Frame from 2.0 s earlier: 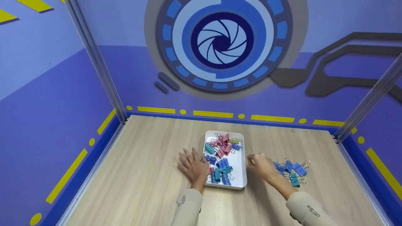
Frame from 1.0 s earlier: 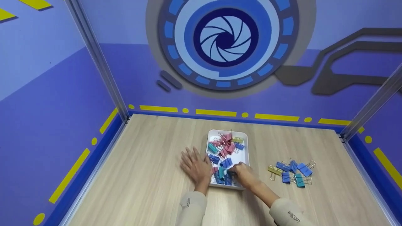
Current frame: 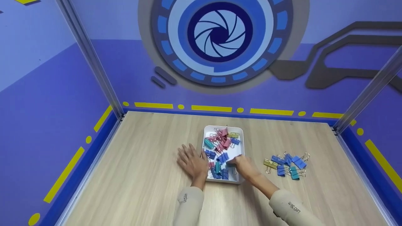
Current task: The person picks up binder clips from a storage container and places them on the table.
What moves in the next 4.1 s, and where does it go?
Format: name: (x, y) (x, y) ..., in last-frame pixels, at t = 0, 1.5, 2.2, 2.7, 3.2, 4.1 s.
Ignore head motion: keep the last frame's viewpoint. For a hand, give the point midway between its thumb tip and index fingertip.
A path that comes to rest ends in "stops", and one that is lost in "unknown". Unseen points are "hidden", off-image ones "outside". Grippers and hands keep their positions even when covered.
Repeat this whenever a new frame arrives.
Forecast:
teal binder clip: (231, 164) (312, 144) (309, 169) (305, 171) (308, 173) (308, 173)
right hand: (234, 165) (315, 148) (313, 169) (311, 171) (298, 164) (235, 145)

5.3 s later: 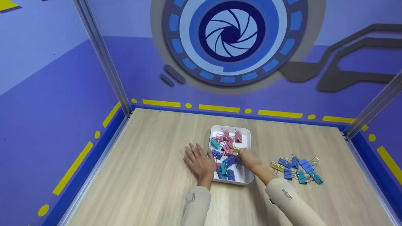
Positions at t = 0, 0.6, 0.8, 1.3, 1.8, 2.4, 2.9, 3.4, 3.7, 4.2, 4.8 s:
blue binder clip: hidden (245, 157) (250, 153) (273, 140) (275, 152) (274, 156) stops
right hand: (243, 161) (247, 159) (253, 155) (275, 143) (278, 153) (276, 155) (249, 147) (240, 158) (244, 158) (242, 159) (249, 150)

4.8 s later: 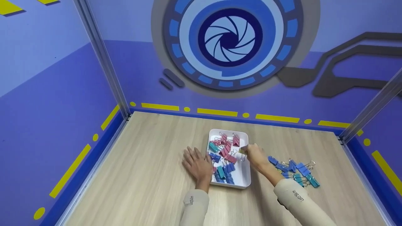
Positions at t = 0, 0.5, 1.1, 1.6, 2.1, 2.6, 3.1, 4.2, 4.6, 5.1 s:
yellow binder clip: (242, 151) (260, 149) (293, 162) (288, 158) (279, 155) (276, 155) (281, 158) stops
pink binder clip: (231, 158) (231, 158) (231, 158) (231, 158) (231, 158) (231, 158) (231, 158) (233, 158) (233, 157) (245, 150)
right hand: (246, 153) (266, 153) (296, 167) (290, 163) (282, 158) (279, 159) (246, 146) (234, 160) (235, 162) (243, 153)

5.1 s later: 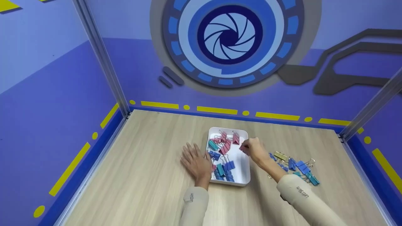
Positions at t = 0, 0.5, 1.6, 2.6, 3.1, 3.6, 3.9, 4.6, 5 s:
pink binder clip: (244, 148) (267, 165) (275, 180) stops
blue binder clip: (229, 166) (229, 166) (229, 166) (229, 166) (228, 166) (228, 167) (231, 163) (287, 160) (301, 181)
right hand: (243, 151) (268, 166) (275, 170) (231, 166) (231, 166) (231, 168) (235, 166) (289, 160) (301, 178)

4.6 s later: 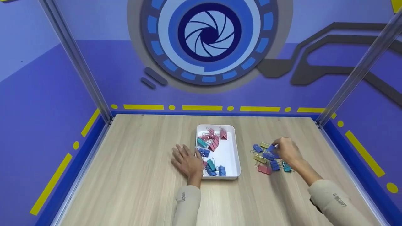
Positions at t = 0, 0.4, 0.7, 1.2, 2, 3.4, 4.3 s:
blue binder clip: (273, 149) (288, 167) (290, 172) (291, 181) stops
blue binder clip: (222, 171) (222, 171) (222, 171) (222, 171) (222, 171) (225, 166) (229, 154)
right hand: (275, 149) (287, 164) (290, 171) (293, 179) unknown

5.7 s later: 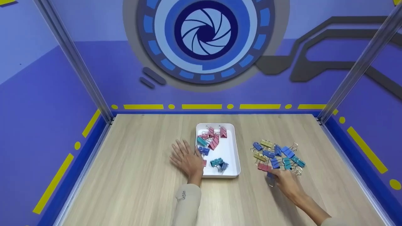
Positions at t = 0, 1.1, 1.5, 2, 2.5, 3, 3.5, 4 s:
blue binder clip: (224, 166) (224, 166) (224, 164) (224, 161) (229, 150) (246, 149) (246, 157) (247, 159)
right hand: (274, 176) (256, 162) (226, 168) (227, 165) (232, 152) (247, 150) (253, 160) (256, 165)

